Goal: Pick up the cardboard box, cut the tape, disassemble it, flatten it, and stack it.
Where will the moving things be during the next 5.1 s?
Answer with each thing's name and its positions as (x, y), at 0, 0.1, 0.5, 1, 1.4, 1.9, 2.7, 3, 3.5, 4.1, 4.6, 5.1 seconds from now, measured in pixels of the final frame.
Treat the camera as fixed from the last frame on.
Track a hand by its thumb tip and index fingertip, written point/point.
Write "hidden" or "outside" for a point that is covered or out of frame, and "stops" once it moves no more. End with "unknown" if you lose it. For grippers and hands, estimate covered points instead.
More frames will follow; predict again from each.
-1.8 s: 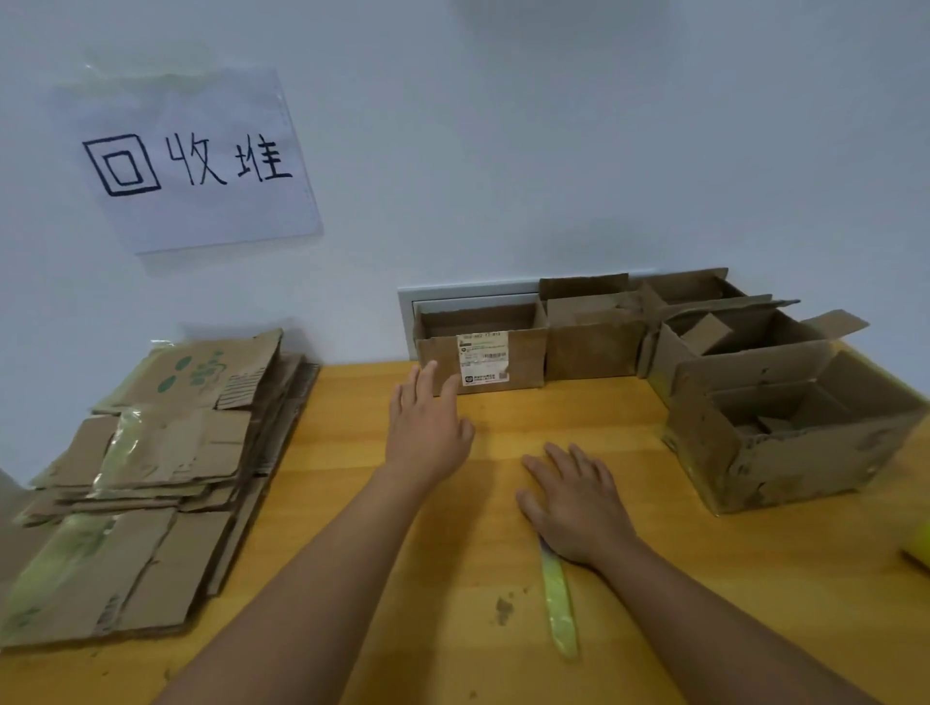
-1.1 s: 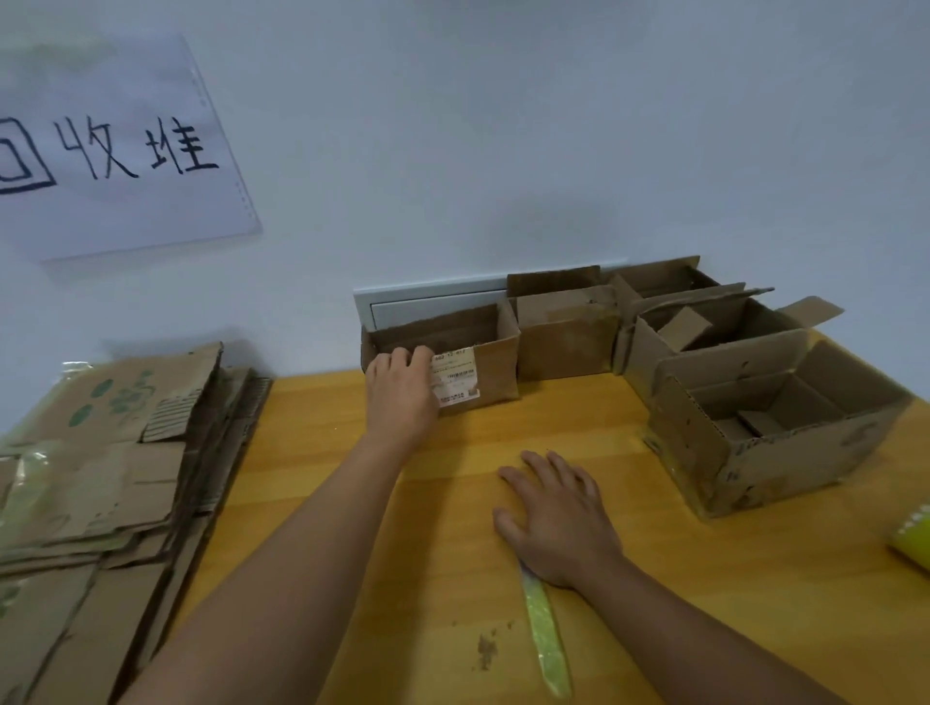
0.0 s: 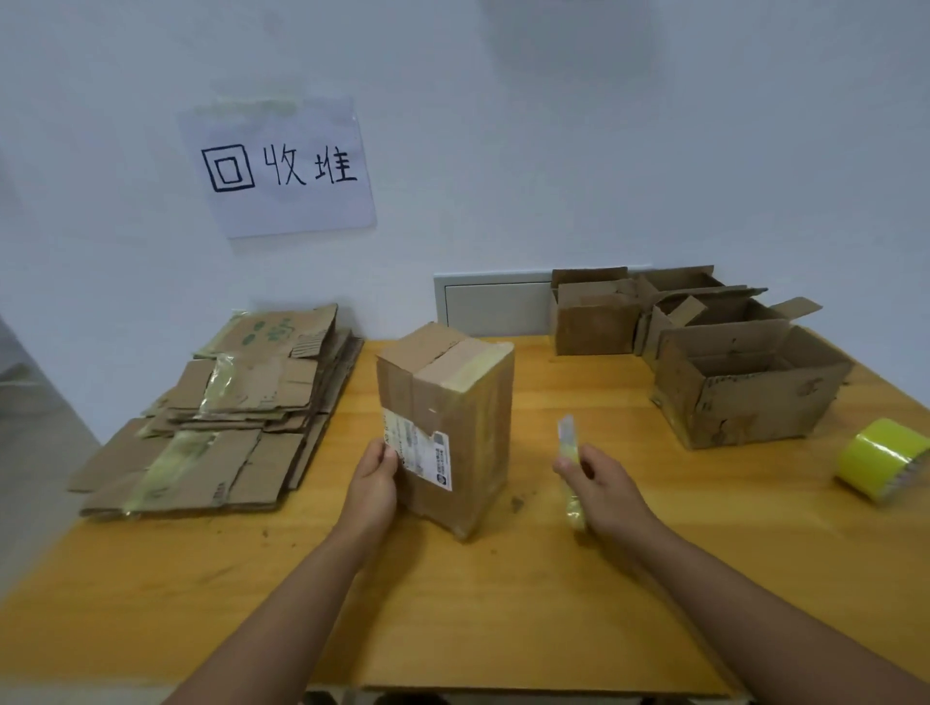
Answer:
small cardboard box with white label: (448, 432) (447, 436) (444, 430) (479, 458) (475, 460) (477, 470) (510, 510) (510, 519) (496, 541) (491, 548) (488, 543) (480, 530)
yellow utility knife: (571, 471) (546, 458) (500, 459) (521, 445) (531, 418) (501, 419) (531, 446) (534, 445) (499, 464) (492, 479) (507, 498) (512, 487)
left hand: (388, 445)/(409, 433) (387, 447)/(394, 431) (442, 425)/(428, 376) (413, 390)/(426, 381) (436, 401)/(410, 369) (438, 406)/(412, 375) (481, 428)/(459, 392) (468, 437)/(446, 403) (443, 466)/(425, 438) (451, 483)/(458, 461) (450, 485)/(457, 459) (500, 539)/(487, 496)
right hand: (556, 456)/(564, 481) (533, 442)/(526, 451) (491, 437)/(480, 448) (505, 422)/(527, 455) (513, 408)/(518, 425) (461, 478)/(485, 395) (515, 446)/(519, 430) (518, 446)/(519, 433) (481, 462)/(481, 449) (474, 476)/(479, 469) (488, 495)/(490, 490) (492, 489)/(493, 491)

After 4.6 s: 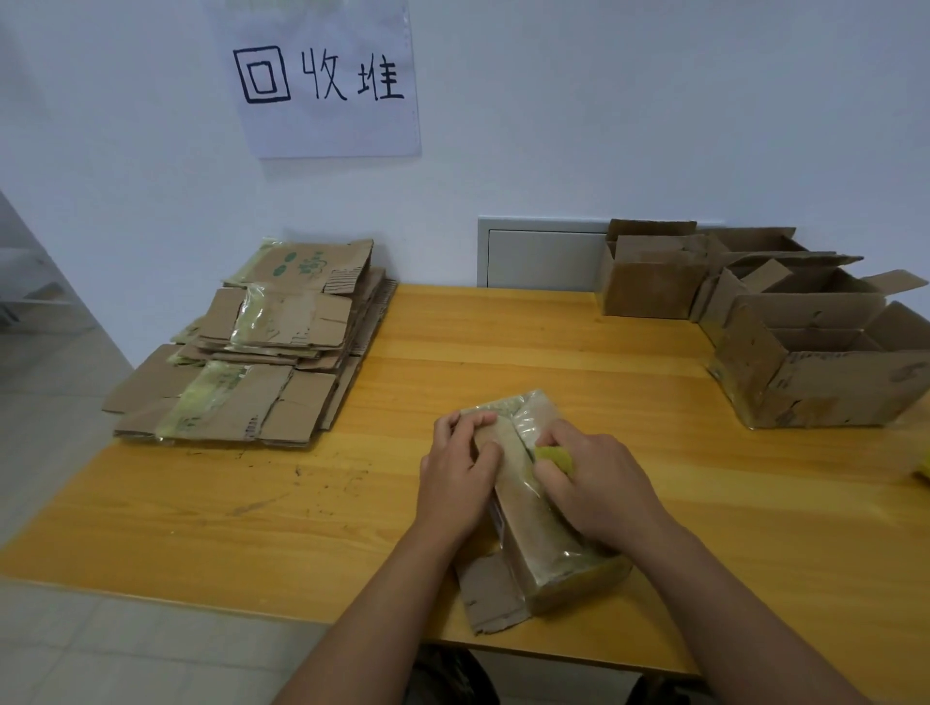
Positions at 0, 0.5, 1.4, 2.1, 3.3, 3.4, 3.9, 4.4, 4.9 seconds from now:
small cardboard box with white label: (532, 506) (527, 492) (532, 476) (543, 485) (546, 482) (536, 479) (530, 486) stops
yellow utility knife: (552, 461) (561, 451) (626, 518) (711, 549) (717, 499) (668, 529) (683, 493) (712, 528) (682, 519)
left hand: (496, 442)/(502, 416) (552, 505)/(535, 458) (560, 522)/(536, 464) (559, 524)/(535, 466) (568, 524)/(552, 478) (574, 523)/(550, 470) (597, 511)/(621, 446) (587, 484)/(609, 441) (587, 480)/(610, 442)
right hand: (537, 457)/(540, 452) (543, 452)/(543, 453) (606, 518)/(592, 505) (684, 534)/(659, 531) (698, 497)/(694, 441) (646, 506)/(633, 455) (678, 487)/(643, 462) (691, 520)/(689, 510) (664, 501)/(659, 503)

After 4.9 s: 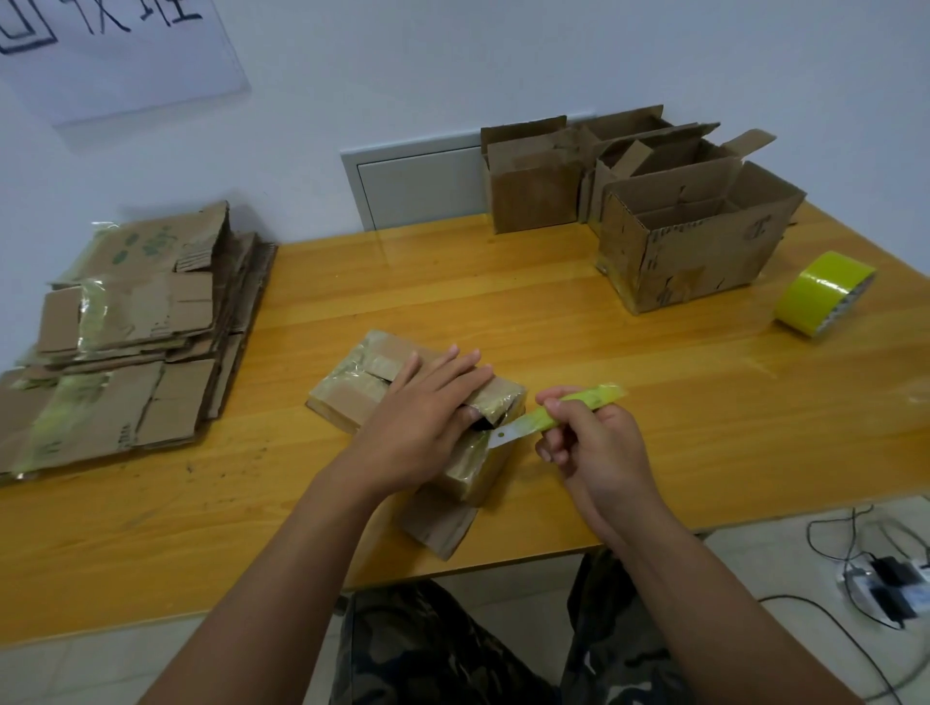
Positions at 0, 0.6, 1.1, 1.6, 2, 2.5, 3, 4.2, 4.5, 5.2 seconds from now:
small cardboard box with white label: (418, 424) (416, 423) (413, 419) (409, 413) (408, 416) (410, 412) (411, 410) (473, 391) (454, 417) (438, 417)
yellow utility knife: (557, 414) (573, 390) (594, 383) (570, 433) (541, 412) (553, 424) (551, 440) (500, 444) (569, 365) (552, 392)
left hand: (473, 401)/(491, 358) (479, 389)/(495, 359) (470, 384)/(465, 365) (473, 414)/(463, 392) (495, 440)/(474, 395) (501, 479)/(480, 398) (497, 474)/(485, 385) (447, 384)/(423, 353) (426, 391)/(434, 345) (492, 380)/(492, 345)
right hand: (541, 402)/(533, 405) (561, 377)/(556, 383) (583, 369)/(579, 366) (545, 428)/(537, 410) (524, 419)/(519, 384) (537, 433)/(533, 405) (533, 444)/(521, 421) (476, 462)/(468, 422) (537, 391)/(543, 350) (505, 417)/(535, 361)

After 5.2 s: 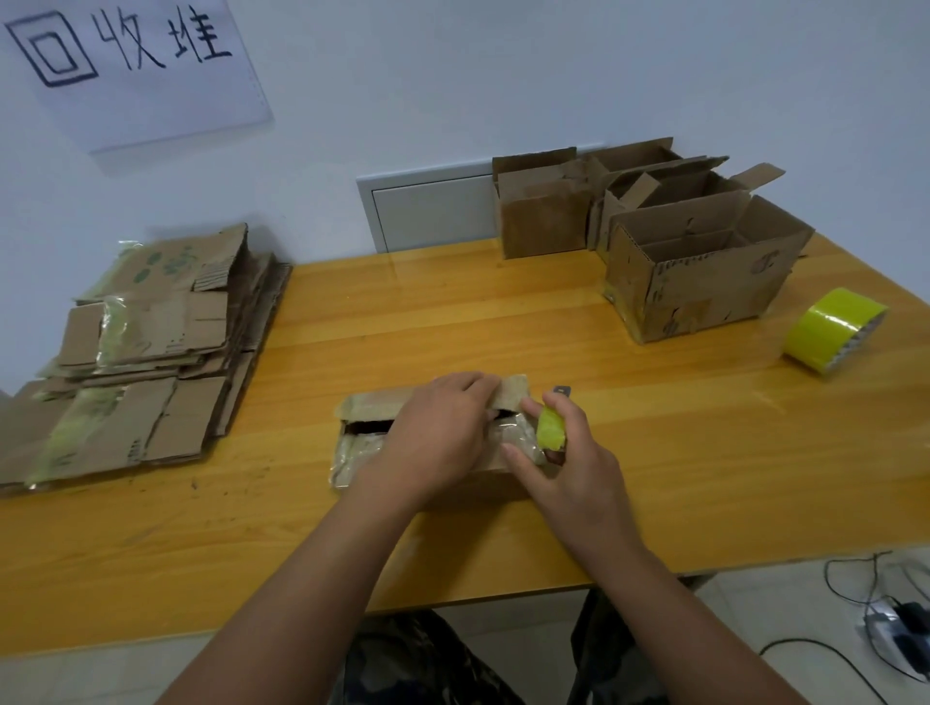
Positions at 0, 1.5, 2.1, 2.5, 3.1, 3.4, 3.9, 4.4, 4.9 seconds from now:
small cardboard box with white label: (439, 443) (434, 444) (429, 427) (427, 433) (426, 424) (426, 424) (426, 424) (422, 409) (425, 414)
yellow utility knife: (552, 423) (592, 349) (551, 436) (556, 399) (571, 412) (564, 424) (577, 441) (542, 421) (581, 398)
left hand: (494, 408)/(495, 373) (498, 389)/(499, 378) (466, 366)/(450, 371) (489, 387)/(494, 366) (521, 472)/(486, 418) (519, 475)/(488, 411) (519, 472)/(486, 407) (500, 457)/(471, 417) (466, 457)/(463, 462)
right hand: (504, 447)/(537, 391) (597, 334)/(579, 343) (532, 433)/(524, 401) (537, 402)/(531, 379) (568, 421)/(554, 392) (562, 432)/(548, 409) (573, 449)/(550, 431) (534, 430)/(527, 392) (574, 402)/(578, 383)

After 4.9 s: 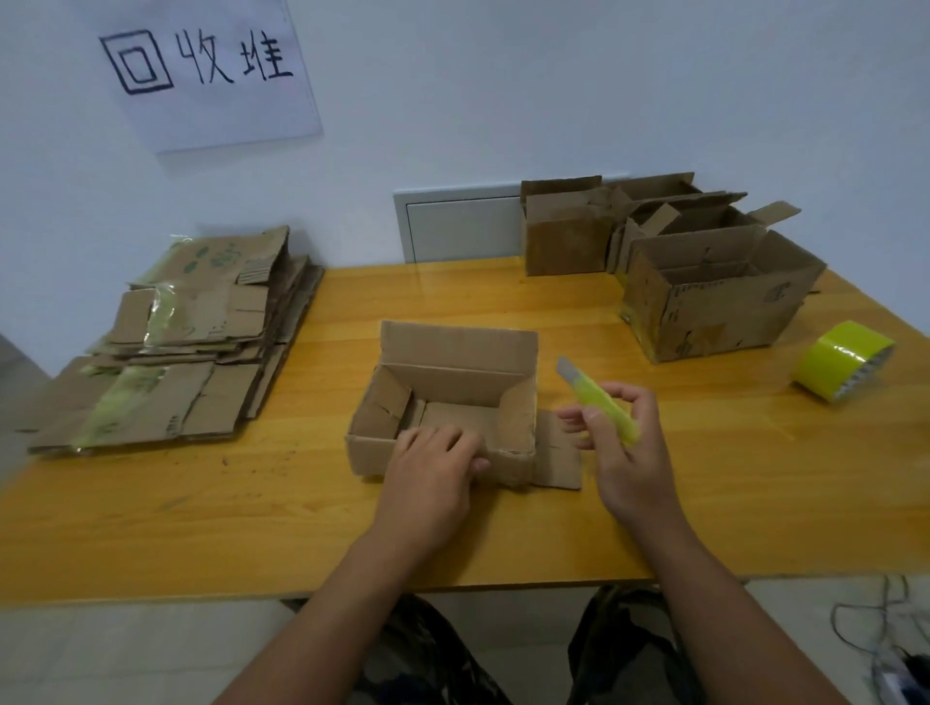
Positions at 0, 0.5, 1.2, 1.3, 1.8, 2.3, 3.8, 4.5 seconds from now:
small cardboard box with white label: (448, 408) (443, 399) (433, 418) (430, 424) (422, 433) (411, 398) (408, 373) (381, 366)
yellow utility knife: (597, 400) (582, 424) (588, 430) stops
left hand: (483, 452)/(480, 457) (481, 441)/(475, 443) (386, 427)/(312, 375) (391, 427)/(328, 384) (389, 416)/(327, 374) (315, 403)/(333, 391) (314, 401)/(313, 349) (233, 367)/(295, 356)
right hand: (590, 405)/(594, 388) (603, 452)/(582, 406) (491, 416)/(522, 358) (487, 423)/(518, 361) (455, 416)/(513, 360) (503, 390)/(485, 351) (480, 342)/(486, 342) (475, 366)/(455, 342)

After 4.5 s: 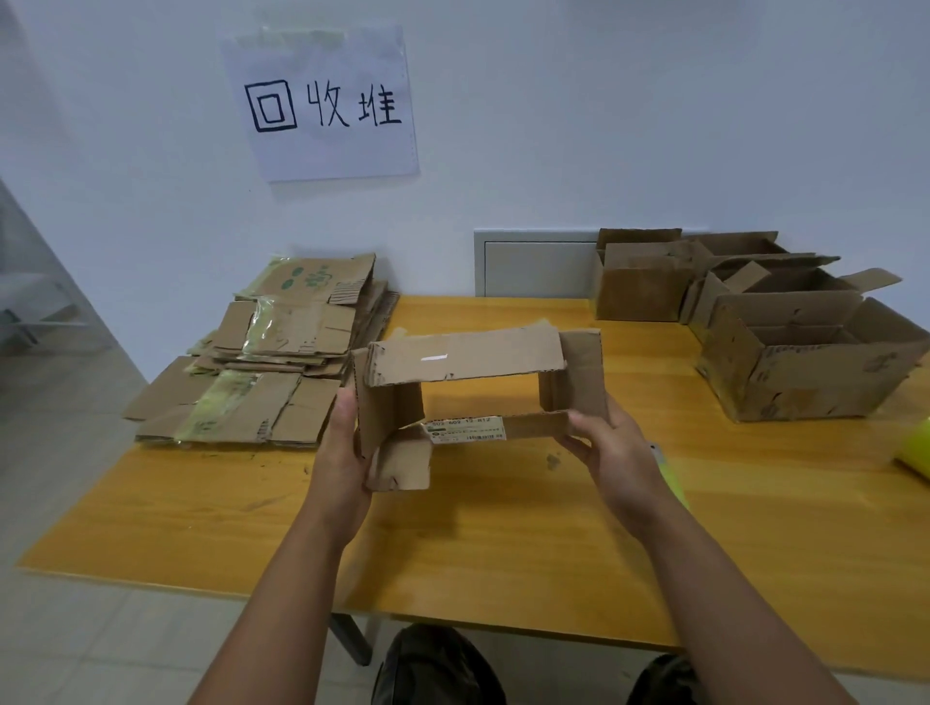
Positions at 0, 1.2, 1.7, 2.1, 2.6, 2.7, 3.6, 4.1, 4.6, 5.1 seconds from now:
small cardboard box with white label: (480, 398) (474, 444) (468, 464) (463, 467) (466, 466) (467, 466) (458, 473) (462, 469) (439, 382) (292, 291)
left hand: (356, 386)/(393, 379) (413, 474)/(437, 442) (455, 441)/(449, 411) (456, 445)/(444, 410) (469, 462)/(448, 413) (465, 459)/(446, 414) (476, 462)/(449, 418) (476, 461)/(446, 424) (416, 440)/(340, 388) (264, 375)/(264, 335)
right hand: (570, 408)/(550, 382) (483, 451)/(487, 414) (465, 481)/(486, 437) (467, 450)/(471, 412) (485, 447)/(505, 407) (485, 446)/(507, 407) (479, 485)/(506, 438) (503, 461)/(514, 455) (490, 400)/(495, 377) (378, 373)/(402, 343)

